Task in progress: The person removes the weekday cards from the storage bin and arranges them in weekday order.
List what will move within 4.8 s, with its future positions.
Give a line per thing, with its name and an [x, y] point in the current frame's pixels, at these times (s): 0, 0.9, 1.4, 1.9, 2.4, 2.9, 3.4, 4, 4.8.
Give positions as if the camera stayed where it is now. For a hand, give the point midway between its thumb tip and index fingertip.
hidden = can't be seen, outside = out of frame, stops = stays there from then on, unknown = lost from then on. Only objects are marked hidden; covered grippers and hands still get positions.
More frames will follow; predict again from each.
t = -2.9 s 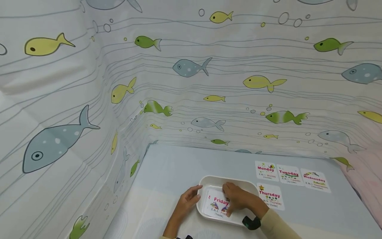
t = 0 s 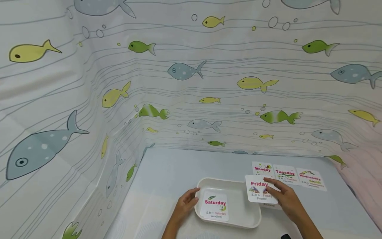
Friday card: [261, 189] [288, 194] [298, 198] [295, 198] stops
right hand: [262, 184] [290, 192] [297, 191] [297, 195] [296, 197] [298, 202] [297, 203] [298, 203] [290, 200]

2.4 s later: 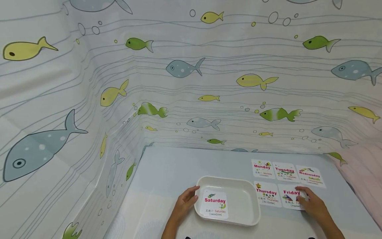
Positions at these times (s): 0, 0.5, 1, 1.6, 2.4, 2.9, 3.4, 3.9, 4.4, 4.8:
right hand: [295, 195] [297, 199] [297, 201] [297, 200] [290, 197] [281, 192] [262, 189] [251, 187] [236, 188] [225, 188]

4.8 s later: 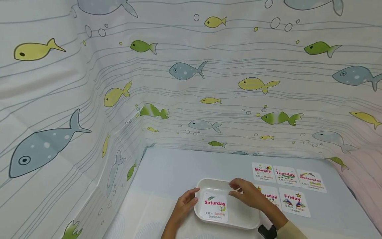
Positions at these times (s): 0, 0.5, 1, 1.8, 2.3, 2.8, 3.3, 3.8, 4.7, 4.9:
Saturday card: [214, 206] [214, 206] [214, 206] [214, 206] [211, 203] stops
right hand: [226, 190] [217, 194] [213, 197] [213, 207] [210, 205] [210, 207] [210, 209] [212, 206] [214, 195] [215, 196]

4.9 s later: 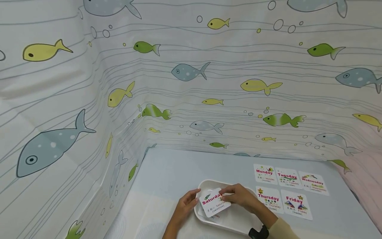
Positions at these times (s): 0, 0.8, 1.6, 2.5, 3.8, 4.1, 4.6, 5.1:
Saturday card: [214, 202] [235, 192] [271, 190] [319, 201] [324, 212] stops
right hand: [217, 197] [240, 192] [277, 191] [328, 204] [336, 220] [332, 219] stops

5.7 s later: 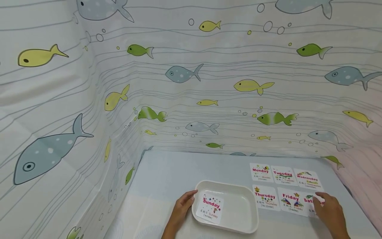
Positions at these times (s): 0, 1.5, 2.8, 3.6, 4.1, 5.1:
right hand: [316, 200] [246, 188] [212, 191] [207, 197] [206, 203] [206, 207]

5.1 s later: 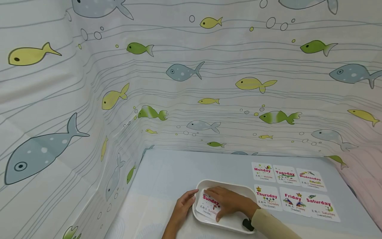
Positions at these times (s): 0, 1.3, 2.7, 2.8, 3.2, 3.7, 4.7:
Sunday card: [209, 205] [205, 204] [218, 195] [219, 195] [230, 191] [257, 191] [283, 218]
right hand: [206, 207] [199, 205] [213, 183] [215, 182] [229, 182] [256, 182] [281, 209]

